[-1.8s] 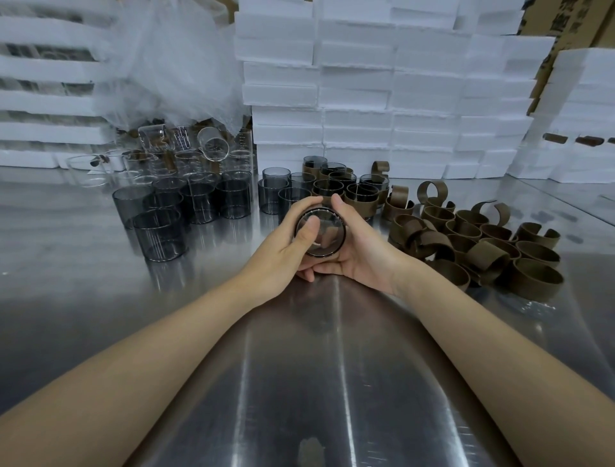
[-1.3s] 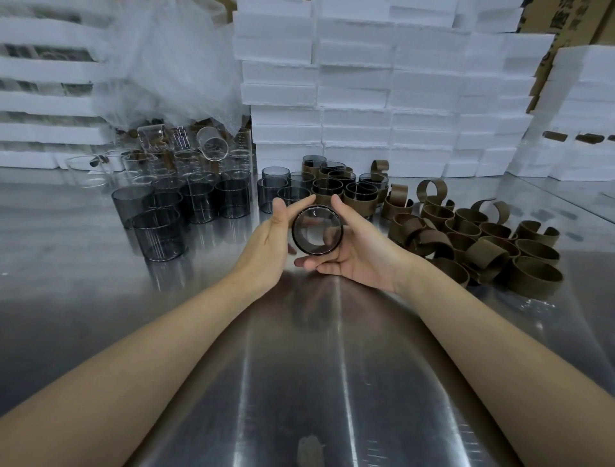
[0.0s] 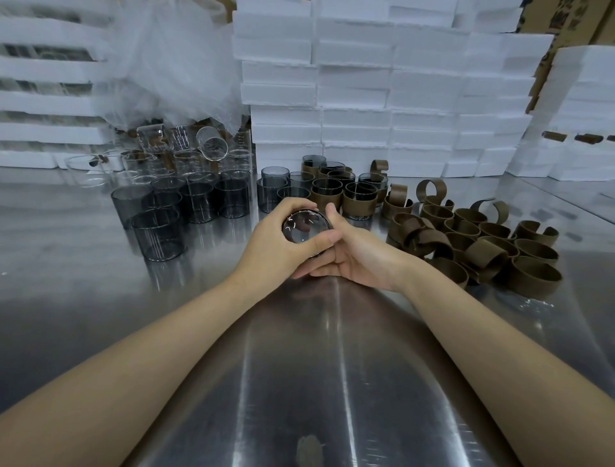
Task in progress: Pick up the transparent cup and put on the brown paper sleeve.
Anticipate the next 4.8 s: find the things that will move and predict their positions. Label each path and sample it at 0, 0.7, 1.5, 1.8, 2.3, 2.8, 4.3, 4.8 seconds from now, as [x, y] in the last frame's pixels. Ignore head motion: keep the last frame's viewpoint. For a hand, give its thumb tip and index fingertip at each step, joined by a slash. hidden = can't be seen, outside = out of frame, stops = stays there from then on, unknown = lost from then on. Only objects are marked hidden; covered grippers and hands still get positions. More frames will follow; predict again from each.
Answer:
smoky transparent cup: [307, 229] [298, 228] [318, 224] [325, 231] [293, 236] [317, 223] [301, 217] [306, 219]
brown paper sleeve: [404, 228] [404, 228] [404, 228] [404, 228] [404, 228] [404, 228] [404, 228] [350, 211]
left hand: [337, 233]/[321, 208] [293, 197]/[305, 213] [307, 205]/[320, 193] [337, 227]/[322, 183] [261, 183]/[308, 204] [328, 216]/[339, 219] [303, 200]/[304, 208] [315, 209]/[297, 207]
right hand: [325, 203]/[289, 242] [314, 208]/[291, 226] [299, 246]/[315, 218] [306, 237]/[309, 208] [299, 259]/[296, 219] [336, 243]/[314, 197] [339, 234]/[340, 210] [349, 232]/[349, 213]

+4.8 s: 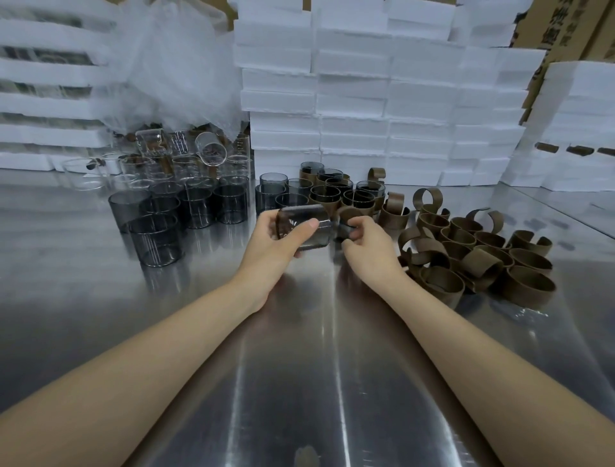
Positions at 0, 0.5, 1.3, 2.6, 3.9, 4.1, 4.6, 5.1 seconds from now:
smoky transparent cup: [305, 226] [287, 229] [302, 235] [313, 244] [305, 243] [310, 237] [320, 233] [334, 228]
brown paper sleeve: [349, 220] [350, 215] [352, 207] [318, 227] [307, 217] [315, 210] [320, 225] [336, 212]
left hand: [314, 217]/[295, 214] [304, 223]/[284, 217] [317, 266]/[308, 215] [322, 244]/[323, 222] [304, 240]/[314, 222] [306, 219]/[319, 216] [303, 212]/[320, 214] [317, 227]/[329, 231]
right hand: [346, 240]/[347, 221] [328, 253]/[321, 230] [369, 207]/[366, 196] [322, 217]/[312, 201] [316, 217]/[300, 222] [327, 201]/[298, 213] [338, 205]/[315, 206] [347, 201]/[329, 196]

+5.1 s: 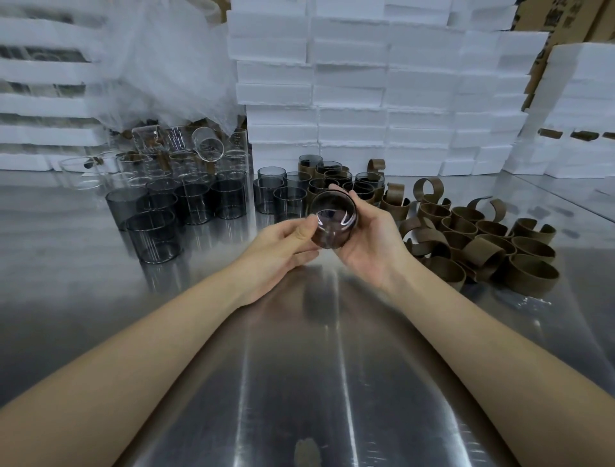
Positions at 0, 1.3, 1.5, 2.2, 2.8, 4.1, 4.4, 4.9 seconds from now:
smoky transparent cup: [332, 220] [339, 230] [350, 223] [357, 198] stops
brown paper sleeve: [333, 204] [338, 233] [350, 227] [359, 203] stops
smoky transparent cup: [289, 203] [289, 203] [289, 203] [289, 203] [306, 215] [322, 223] [316, 239] [321, 235]
left hand: [315, 220]/[328, 223] [284, 225]/[288, 207] [269, 244]/[292, 217] [276, 234]/[279, 218] [301, 206]/[293, 209] [302, 206]/[302, 222] [318, 213]/[305, 221] [340, 249]/[308, 219]
right hand: [345, 192]/[326, 188] [321, 238]/[341, 214] [338, 228]/[358, 194] [336, 235]/[338, 214] [326, 242]/[337, 209] [316, 258]/[310, 205] [306, 253]/[302, 216] [309, 256]/[304, 216]

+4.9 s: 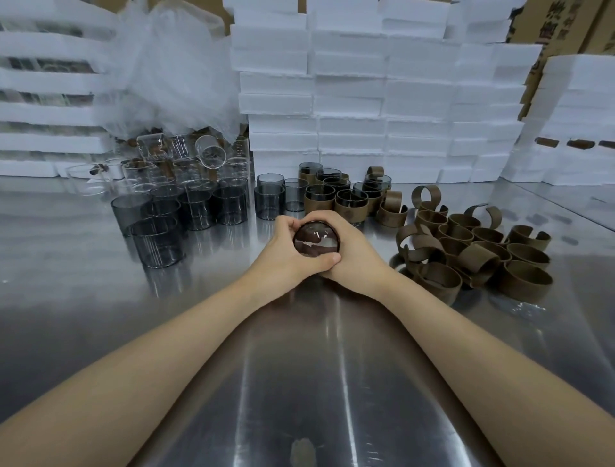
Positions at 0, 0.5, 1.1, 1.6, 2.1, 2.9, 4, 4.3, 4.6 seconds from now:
smoky transparent cup: [316, 241] [331, 223] [319, 216] [308, 234] [305, 232] [314, 225] [299, 245] [295, 251] [292, 245]
left hand: [338, 255]/[307, 225] [322, 241]/[316, 217] [295, 205]/[306, 200] [317, 219]/[322, 205] [333, 248]/[322, 208] [330, 237]/[323, 200] [331, 226]/[336, 191] [274, 194]/[291, 184] [266, 204]/[316, 219]
right hand: [307, 262]/[303, 222] [325, 261]/[315, 209] [327, 201]/[304, 216] [311, 208]/[283, 241] [314, 210]/[287, 243] [327, 204]/[292, 230] [306, 243]/[306, 217] [280, 274]/[296, 243] [278, 274]/[300, 239]

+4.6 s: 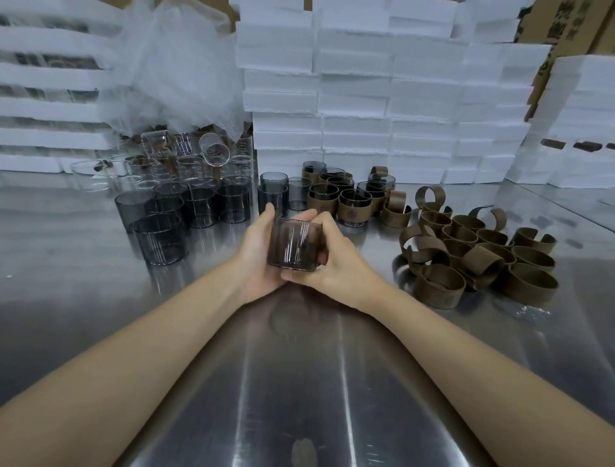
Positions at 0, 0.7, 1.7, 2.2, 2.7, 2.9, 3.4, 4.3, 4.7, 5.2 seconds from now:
smoky transparent cup: [295, 245] [324, 222] [345, 238] [322, 221] [313, 234] [309, 239] [322, 224] [309, 231] [320, 235] [319, 235]
brown paper sleeve: [425, 247] [425, 247] [425, 247] [425, 247] [425, 247] [425, 247] [425, 247] [372, 227] [353, 202] [329, 211]
left hand: [270, 202]/[319, 218] [315, 211]/[340, 221] [347, 245]/[353, 250] [297, 213]/[318, 213] [325, 222]/[330, 185] [290, 196]/[304, 177] [319, 199]/[336, 195] [315, 215]/[315, 208] [319, 228]/[318, 205] [335, 221]/[334, 210]
right hand: [280, 273]/[303, 238] [332, 249]/[324, 202] [354, 199]/[312, 212] [302, 254]/[316, 213] [309, 234]/[310, 222] [295, 265]/[312, 239] [322, 261]/[319, 231] [390, 208]/[382, 205] [369, 204]/[360, 189] [343, 212]/[351, 225]

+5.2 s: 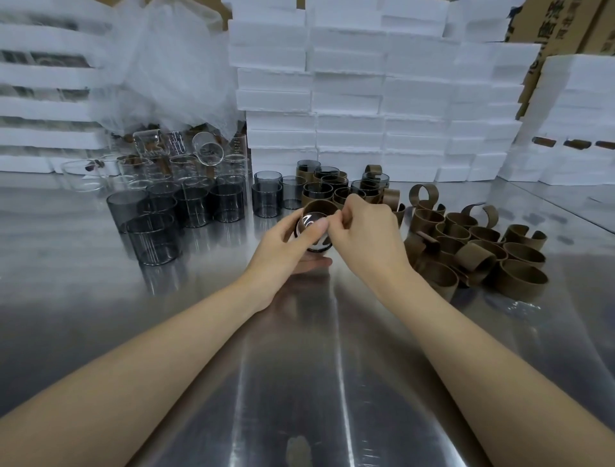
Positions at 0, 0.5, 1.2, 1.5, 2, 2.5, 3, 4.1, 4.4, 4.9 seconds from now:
smoky transparent cup: [313, 233] [314, 231] [315, 232] [315, 229] [325, 227] [322, 224] [322, 221] [318, 226] [310, 225] [323, 237]
brown paper sleeve: [322, 209] [313, 214] [313, 219] [314, 216] [332, 207] [325, 211] [325, 213] [318, 227] [308, 225] [322, 239]
left hand: [328, 219]/[328, 208] [318, 231]/[319, 211] [306, 240]/[311, 206] [308, 241]/[314, 208] [315, 212]/[326, 217] [308, 208]/[321, 226] [307, 209]/[317, 221] [323, 253]/[311, 199] [317, 251]/[303, 203] [300, 255]/[315, 214]
right hand: [337, 210]/[345, 223] [332, 212]/[324, 203] [334, 213]/[318, 210] [331, 212]/[320, 207] [343, 197]/[317, 206] [343, 193]/[324, 193] [343, 198]/[330, 189] [345, 205]/[307, 211] [302, 216]/[301, 217] [309, 243]/[334, 209]

